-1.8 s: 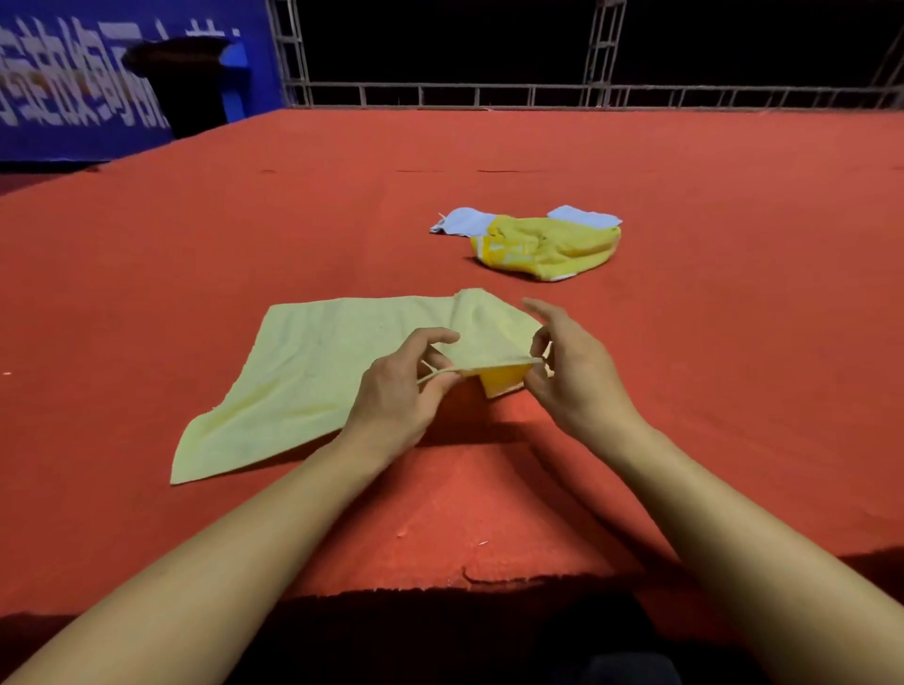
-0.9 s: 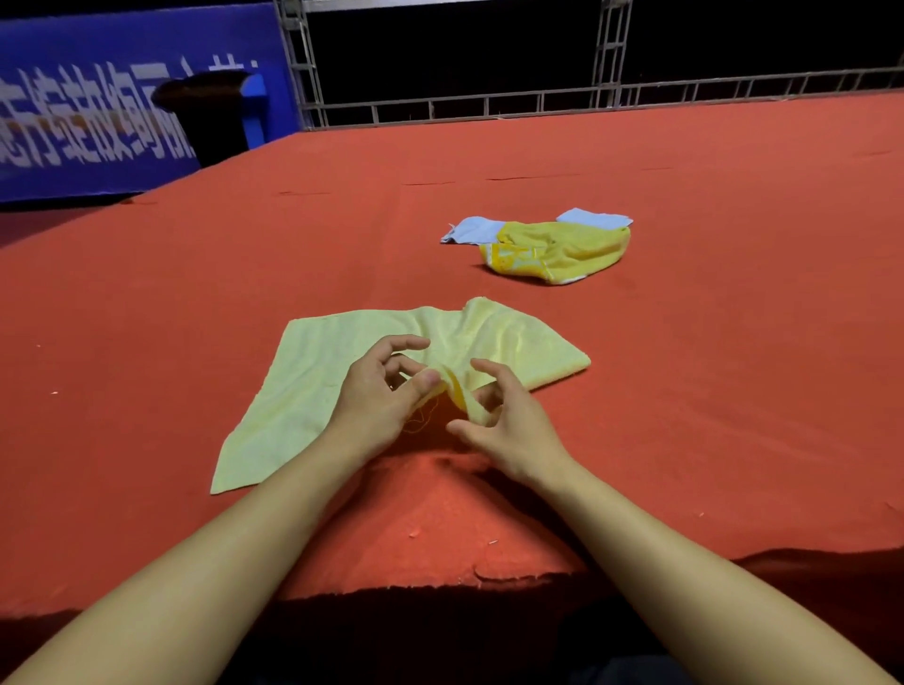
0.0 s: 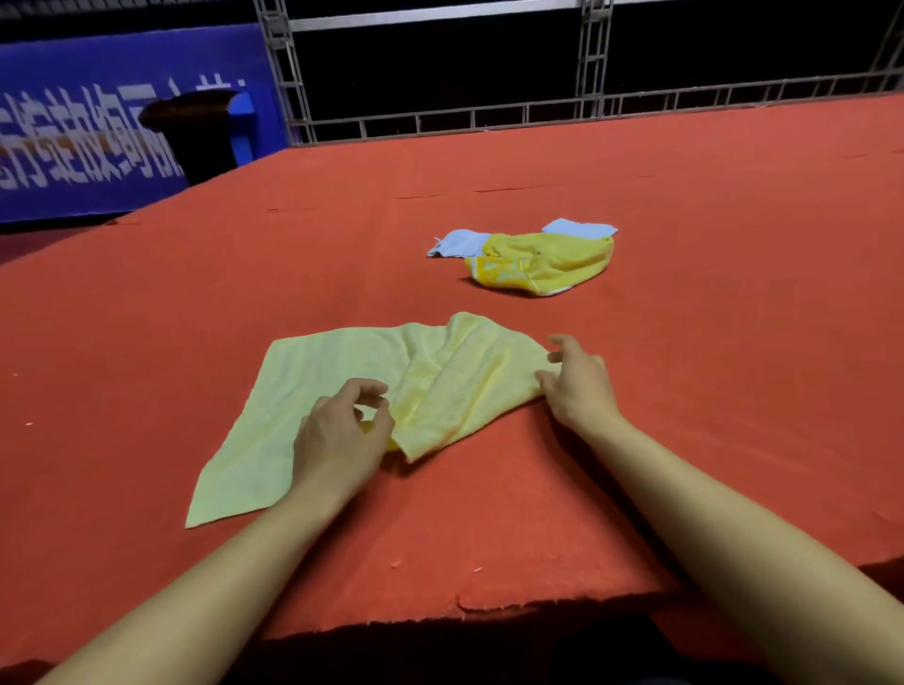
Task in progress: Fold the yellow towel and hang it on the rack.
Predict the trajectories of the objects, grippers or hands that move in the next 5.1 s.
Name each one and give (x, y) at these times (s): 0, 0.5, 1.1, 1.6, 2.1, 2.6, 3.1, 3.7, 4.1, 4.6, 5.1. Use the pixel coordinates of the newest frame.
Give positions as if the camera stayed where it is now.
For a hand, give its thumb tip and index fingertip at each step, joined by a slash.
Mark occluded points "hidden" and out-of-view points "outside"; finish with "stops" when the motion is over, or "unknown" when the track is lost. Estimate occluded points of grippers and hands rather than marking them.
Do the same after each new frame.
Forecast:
pale yellow towel: (364, 374) (364, 392) (380, 384) (363, 395) (392, 391) (419, 411) (436, 399) (486, 391) (410, 388) (394, 403) (445, 404)
left hand: (383, 405)/(385, 389) (462, 379)/(454, 368) (502, 370)/(531, 315) (483, 365)/(501, 333) (510, 380)/(516, 329) (500, 327)/(508, 275) (488, 277)/(494, 232) (570, 263)/(556, 233) (589, 354)/(581, 325) (577, 399)/(563, 359) (644, 410)/(633, 377)
right hand: (541, 370)/(551, 338) (571, 330)/(591, 300) (568, 334)/(564, 308) (524, 388)/(526, 331) (596, 441)/(577, 385) (549, 325)/(542, 275) (556, 312)/(550, 256) (641, 257)/(670, 231) (627, 345)/(649, 320) (610, 354)/(637, 316) (716, 382)/(739, 341)

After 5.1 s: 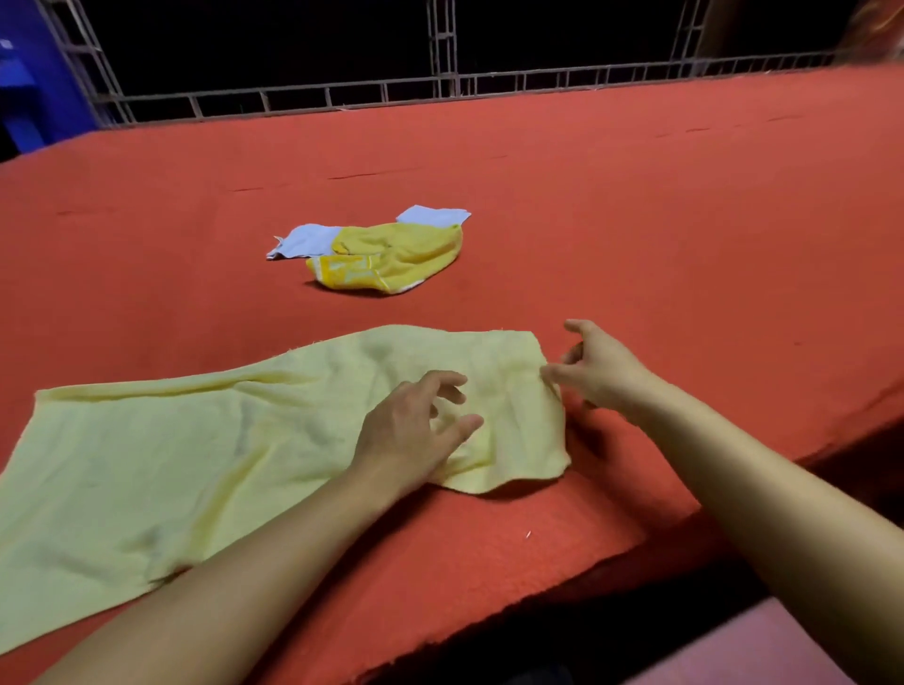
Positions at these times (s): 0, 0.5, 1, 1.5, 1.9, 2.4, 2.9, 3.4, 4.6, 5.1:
pale yellow towel: (282, 438) (311, 432) (310, 429) (361, 418) (335, 427) (335, 427) (335, 427) (327, 429) (346, 462) (300, 467)
left hand: (477, 414)/(465, 381) (583, 470)/(568, 418) (564, 421)/(547, 387) (588, 383)/(568, 364) (538, 376)/(533, 359) (298, 529)/(293, 493) (14, 656)/(3, 602) outside (80, 405)/(81, 387) outside
right hand: (545, 370)/(563, 324) (532, 327)/(534, 300) (504, 309)/(502, 278) (519, 300)/(528, 266) (584, 374)/(583, 345) (390, 510)/(370, 478) (277, 557)/(258, 528) (271, 563)/(245, 516) (279, 357)/(272, 341) (254, 363)/(231, 324)

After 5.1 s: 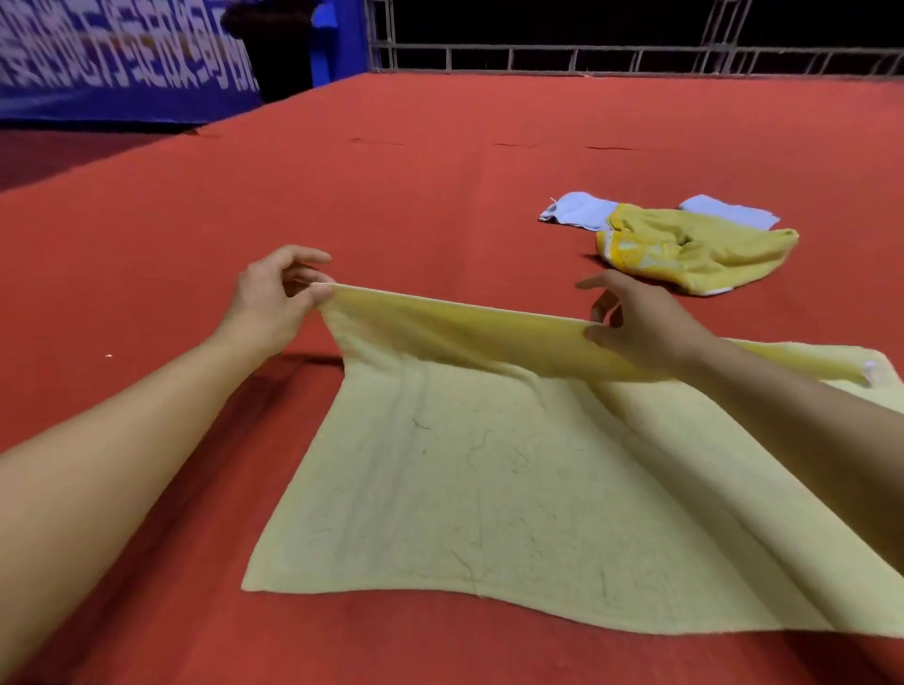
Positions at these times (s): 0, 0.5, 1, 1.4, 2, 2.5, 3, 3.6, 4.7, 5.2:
pale yellow towel: (579, 452) (608, 486) (620, 511) (643, 520) (651, 538) (666, 555) (643, 545) (638, 520) (736, 560) (723, 519)
left hand: (327, 292)/(331, 262) (257, 509)/(253, 472) (263, 577)/(266, 540) (268, 575)/(280, 519) (256, 598)/(256, 542) (256, 599)/(253, 542) (691, 499)/(698, 467) (831, 489)/(824, 457) outside outside
right hand: (588, 334)/(577, 287) (622, 536)/(596, 478) (644, 590)/(618, 536) (649, 640)/(617, 571) (658, 632)/(621, 567) (696, 663)/(655, 593) (878, 447)/(846, 419) (841, 412)/(785, 375) outside outside

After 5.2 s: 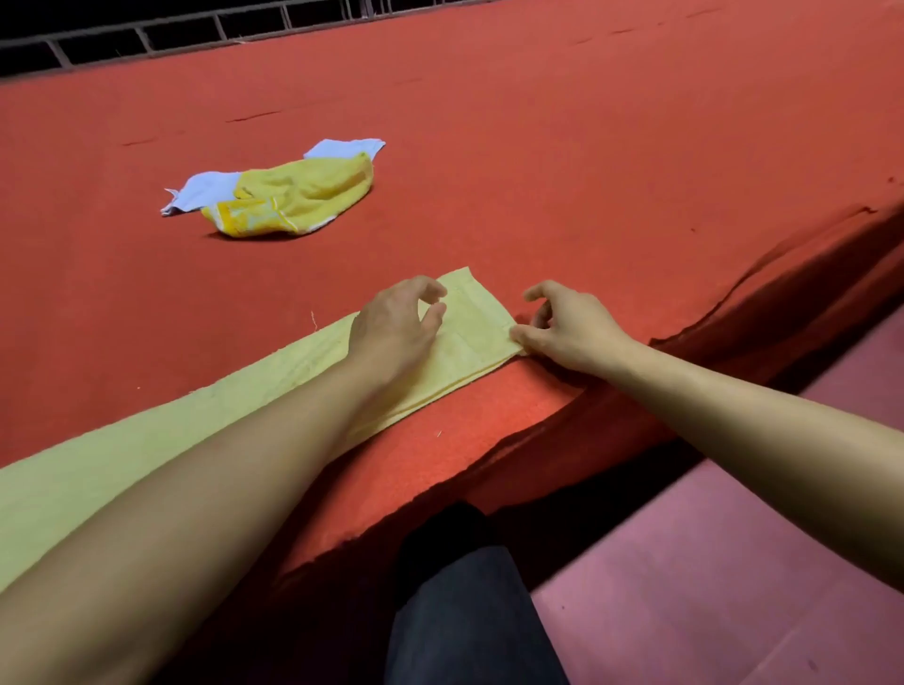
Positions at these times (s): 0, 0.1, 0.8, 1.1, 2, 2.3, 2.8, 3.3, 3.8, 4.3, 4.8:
pale yellow towel: (261, 417) (260, 412) (347, 398) (360, 389) (323, 413) (284, 418) (286, 414) (304, 402) (314, 392) (314, 392) (275, 419)
left hand: (439, 301)/(442, 290) (448, 284)/(446, 272) (475, 251)/(476, 239) (482, 247)/(482, 233) (461, 264)/(455, 246) (344, 343)/(338, 324) (217, 529)/(204, 496) (197, 531)/(190, 499) (57, 589)/(48, 567) outside outside
right hand: (510, 327)/(523, 296) (509, 335)/(522, 298) (519, 327)/(525, 285) (535, 319)/(547, 270) (532, 315)/(535, 278) (425, 374)/(409, 342) (349, 443)/(328, 429) (357, 440)/(324, 425) (252, 479)/(213, 472) (168, 550)/(130, 537) (114, 581)/(69, 573)

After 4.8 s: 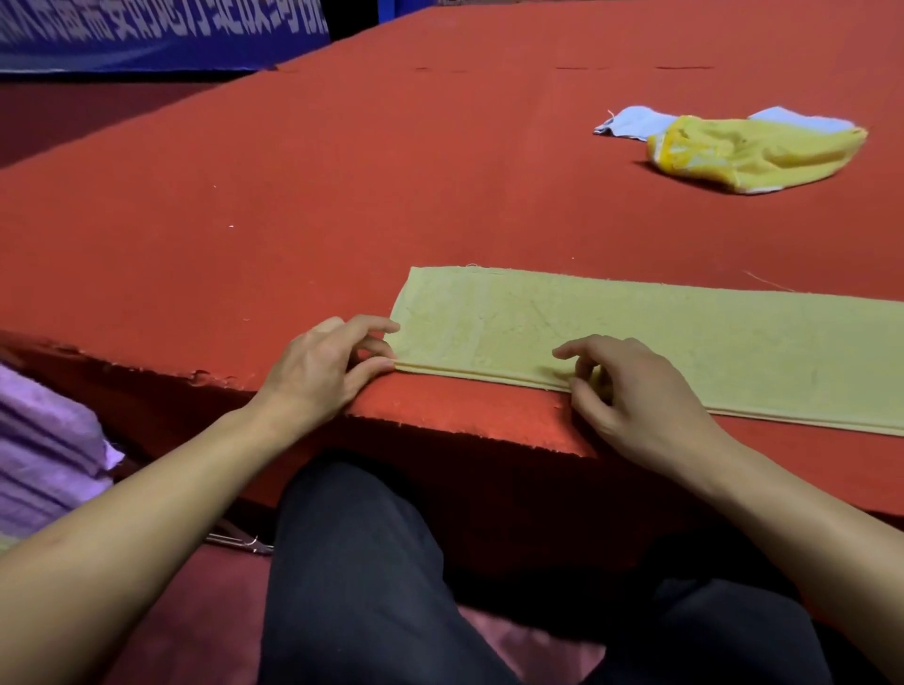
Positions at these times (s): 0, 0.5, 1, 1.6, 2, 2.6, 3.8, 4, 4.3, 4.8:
pale yellow towel: (664, 343) (642, 338) (630, 340) (641, 336) (661, 347) (658, 368) (666, 361) (674, 368) (682, 370) (710, 370)
left hand: (393, 363)/(395, 328) (420, 250)/(424, 247) (429, 270)/(420, 248) (421, 271)/(416, 241) (383, 300)/(377, 261) (385, 366)/(390, 332) (796, 340)/(805, 316) (845, 343)/(837, 308) (833, 350)/(828, 319) (876, 378)/(890, 348)
right hand: (574, 382)/(553, 356) (517, 271)/(505, 256) (546, 274)/(546, 246) (550, 284)/(544, 240) (561, 313)/(551, 262) (557, 385)/(549, 342) outside outside outside outside

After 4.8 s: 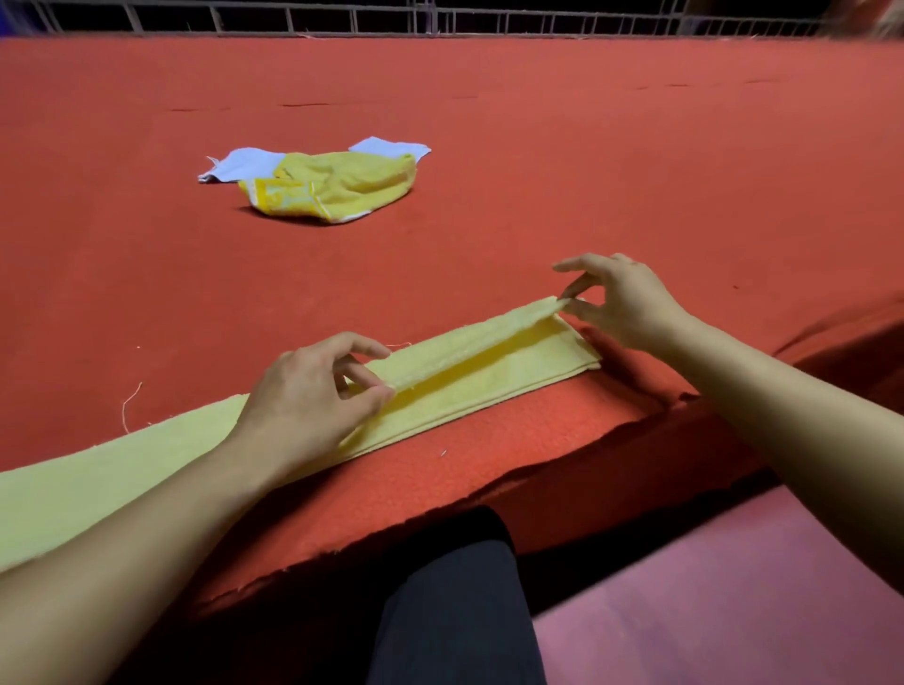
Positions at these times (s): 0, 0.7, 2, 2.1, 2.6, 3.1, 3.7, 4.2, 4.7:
pale yellow towel: (282, 431) (282, 433) (223, 469) (223, 469) (230, 458) (205, 466) (217, 457) stops
left hand: (389, 390)/(387, 361) (380, 450)/(383, 419) (112, 490)/(120, 473) (31, 477)/(47, 453) outside outside outside (54, 494)/(74, 429) (124, 479)/(151, 399)
right hand: (568, 305)/(553, 268) (597, 357)/(577, 327) (328, 444)/(292, 413) (295, 448)/(255, 420) (11, 516)/outside outside outside (73, 477)/(109, 422) (189, 429)/(205, 368)

